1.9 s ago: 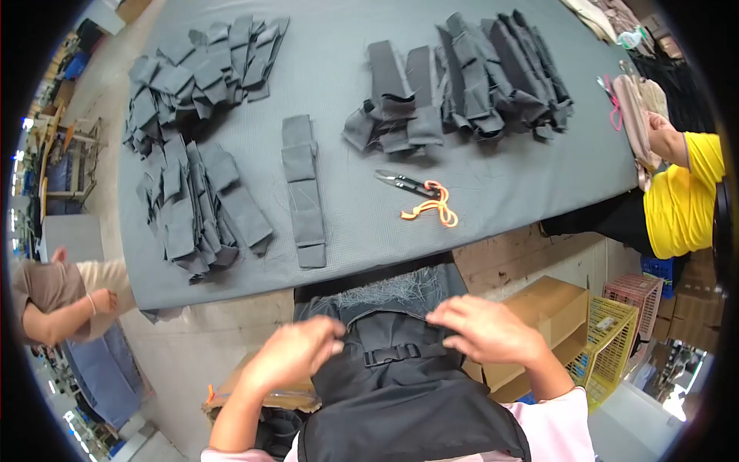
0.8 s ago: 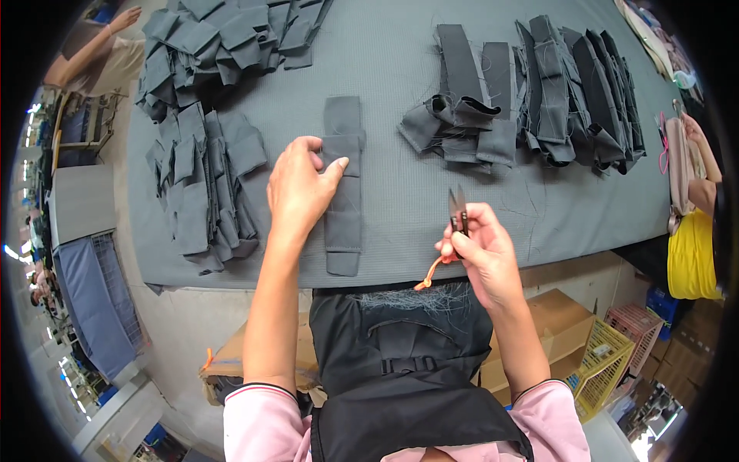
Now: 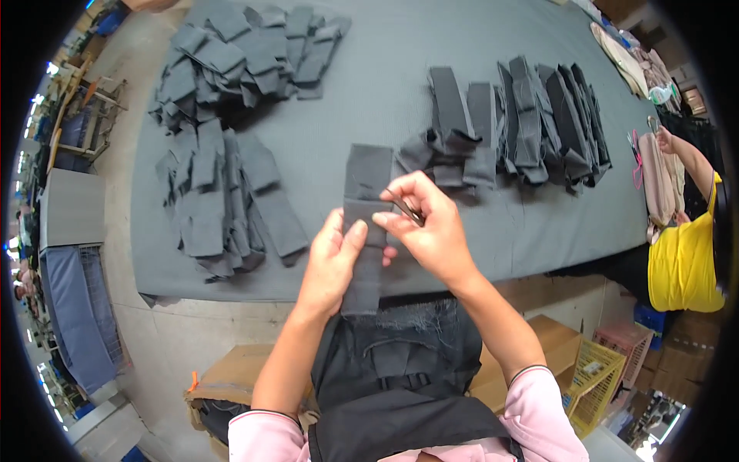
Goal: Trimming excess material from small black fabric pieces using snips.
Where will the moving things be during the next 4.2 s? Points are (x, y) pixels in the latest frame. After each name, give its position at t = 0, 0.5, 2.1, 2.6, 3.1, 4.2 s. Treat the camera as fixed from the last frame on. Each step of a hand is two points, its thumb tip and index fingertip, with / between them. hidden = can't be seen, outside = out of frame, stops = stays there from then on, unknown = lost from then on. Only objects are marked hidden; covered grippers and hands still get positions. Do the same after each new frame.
black thread snips with orange cord: (405, 208) (417, 211) (440, 242) (448, 234) (408, 288) (395, 275)
dark fabric strip with loop: (366, 228) (372, 228) (398, 251) (391, 248) (389, 261) (361, 252)
left hand: (365, 218)/(371, 211) (356, 227)/(338, 194) unknown
right hand: (380, 215)/(390, 200) (380, 226)/(387, 215) (407, 248)/(412, 242) (408, 248)/(415, 239) (402, 280)/(391, 260) (402, 286)/(408, 270)

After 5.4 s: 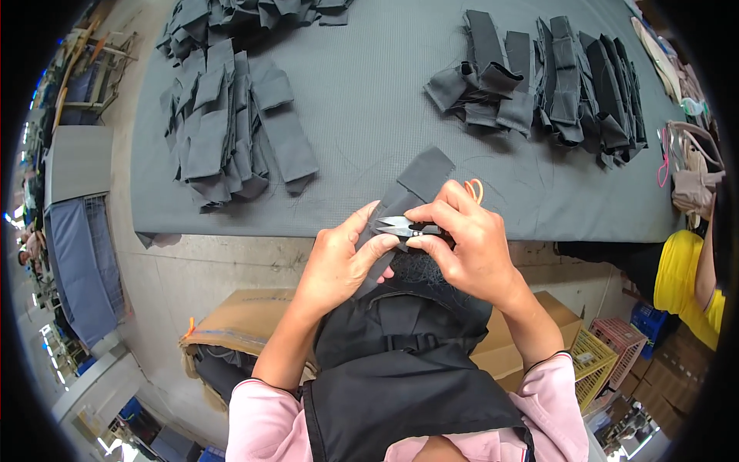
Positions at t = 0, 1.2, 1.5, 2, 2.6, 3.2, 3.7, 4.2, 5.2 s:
black thread snips with orange cord: (409, 229) (429, 242) (461, 221) (446, 204) (430, 269) (455, 245) (443, 246) (473, 173) (451, 234)
dark fabric strip with loop: (395, 214) (386, 205) (385, 208) (396, 215) (388, 207) (394, 204) (405, 223) (418, 231) (389, 242)
left hand: (394, 233)/(385, 205) (375, 204)/(390, 204) (382, 217)/(387, 201) (399, 235)/(395, 210) (402, 231)/(383, 188) (390, 206)/(394, 188) (399, 243)/(389, 188) (428, 258)/(416, 232) (405, 253)/(383, 218)
right hand: (419, 237)/(418, 214) (423, 247)/(428, 226) (449, 231)/(459, 210) (443, 209)/(452, 189) (412, 248)/(405, 245) (430, 222)/(432, 205) (438, 240)/(429, 211) (443, 168)/(441, 174) (445, 244)/(452, 223)

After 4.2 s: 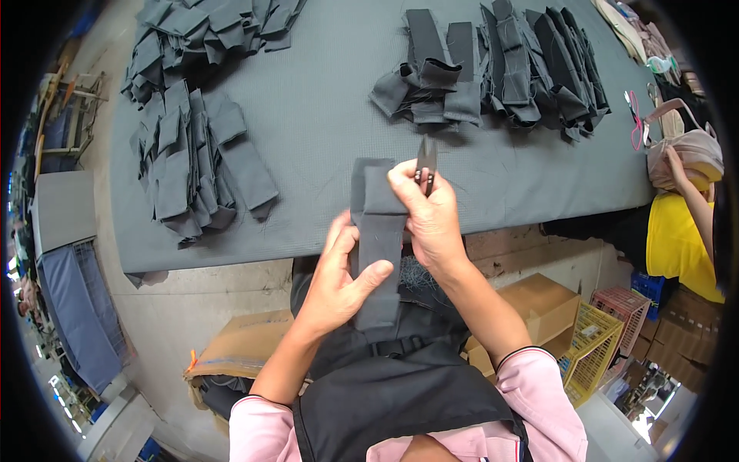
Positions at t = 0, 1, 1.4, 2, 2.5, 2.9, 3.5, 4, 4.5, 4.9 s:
black thread snips with orange cord: (425, 171) (410, 235) (388, 242) (415, 256) (402, 193) (416, 210) (397, 183) (396, 243) (404, 243) (404, 250)
dark fabric strip with loop: (379, 237) (351, 251) (360, 254) (350, 231) (362, 204) (371, 198) (357, 202) (337, 226) (342, 232) (342, 236)
left hand: (390, 261)/(379, 238) (365, 260)/(344, 229) (372, 271)/(359, 235) (332, 197)/(323, 227) (384, 270)/(379, 228) (363, 256)/(358, 217) (379, 255)/(359, 212) (351, 273)/(343, 209) (353, 284)/(346, 225) (349, 290)/(347, 227)
right hand: (394, 171)/(394, 178) (406, 245)/(408, 224) (398, 248)/(393, 226) (380, 257)/(398, 237) (377, 189)/(390, 219) (389, 206)/(396, 196) (377, 192)/(385, 194) (391, 252)/(396, 226) (402, 250)/(405, 230) (401, 258)/(405, 235)

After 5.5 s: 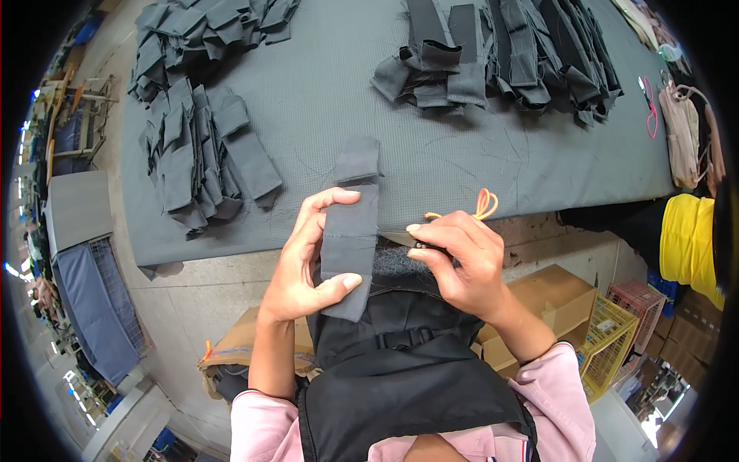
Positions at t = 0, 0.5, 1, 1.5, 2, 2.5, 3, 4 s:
black thread snips with orange cord: (416, 241) (392, 248) (426, 231) (429, 233) (413, 250) (408, 252) (388, 253) (409, 242)
dark fabric strip with loop: (351, 228) (360, 225) (349, 209) (359, 197) (360, 198) (358, 198) (359, 199) (346, 193)
left hand: (358, 283)/(355, 224) (374, 287)/(361, 231) (359, 255)/(354, 213) (374, 252)/(364, 202) (371, 250)/(362, 204) (360, 250)/(357, 205) (362, 253)/(356, 215) (361, 241)/(342, 178)
right hand: (410, 251)/(414, 232) (396, 255)/(396, 232) (406, 252)/(412, 222) (413, 242)/(426, 217) (412, 259)/(420, 242) (411, 254)/(418, 241) (392, 260)/(400, 242) (394, 252)/(406, 233)

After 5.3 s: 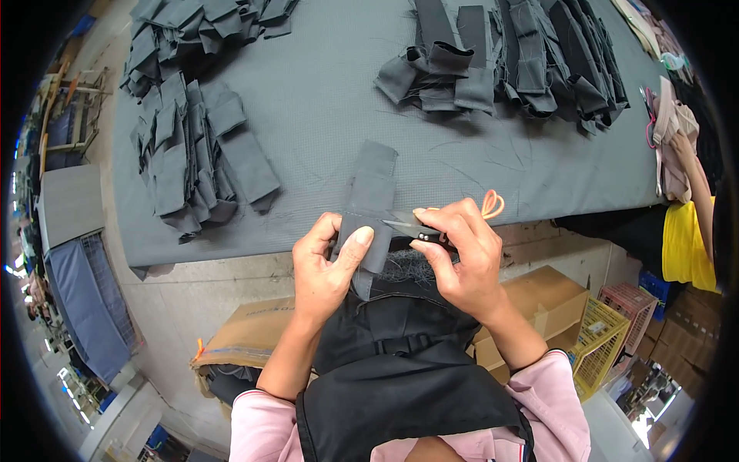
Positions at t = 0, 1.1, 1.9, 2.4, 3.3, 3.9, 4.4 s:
black thread snips with orange cord: (419, 232) (400, 231) (412, 231) (435, 254) (419, 258) (406, 262) (440, 251)
dark fabric strip with loop: (367, 216) (373, 219) (384, 222) (369, 230) (370, 238) (375, 238) (355, 238)
left hand: (367, 228)/(358, 238) (382, 241)/(368, 239) (367, 217)/(370, 238) (361, 210)/(365, 198) (362, 215)/(357, 233) (369, 219)/(369, 228) (314, 209)/(333, 207)
right hand: (418, 241)/(424, 213) (410, 241)/(409, 216) (397, 224)/(402, 219) (422, 261)/(432, 237) (418, 263)/(424, 247) (405, 267)/(415, 254) (421, 259)/(433, 239)

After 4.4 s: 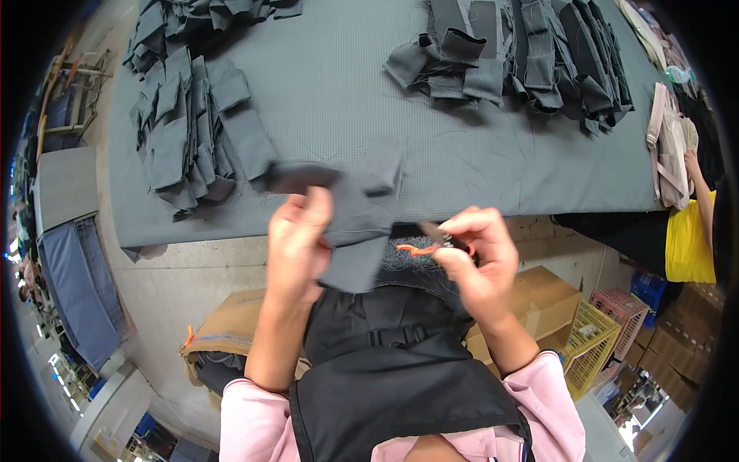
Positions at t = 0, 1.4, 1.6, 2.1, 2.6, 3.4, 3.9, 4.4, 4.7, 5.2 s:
black thread snips with orange cord: (443, 237) (506, 53) (476, 35) (434, 174) (438, 155) (403, 196) (414, 200) (400, 225) (401, 227) (431, 211)
dark fabric strip with loop: (358, 217) (222, 108) stops
dark fabric strip with loop: (453, 24) (438, 25) outside (374, 149) (398, 167) (361, 207) (365, 213) (359, 228) (361, 227) (371, 203)
left hand: (316, 187)/(335, 187) (253, 167)/(266, 120) (340, 129)/(336, 83) (404, 166)/(407, 131) (376, 174)/(381, 146) (352, 168)/(368, 182) (352, 173)/(368, 185) (360, 182)/(373, 204) (363, 184)/(378, 207) (359, 186)/(371, 180)
right hand: (424, 244)/(437, 224) (433, 31)/(459, 12) (446, 47)/(457, 12) (390, 197)/(395, 149) (436, 165)/(429, 140) (408, 206)/(408, 176) (419, 210)/(418, 184) (411, 232)/(406, 213) (411, 237)/(407, 218) (420, 226)/(414, 192)

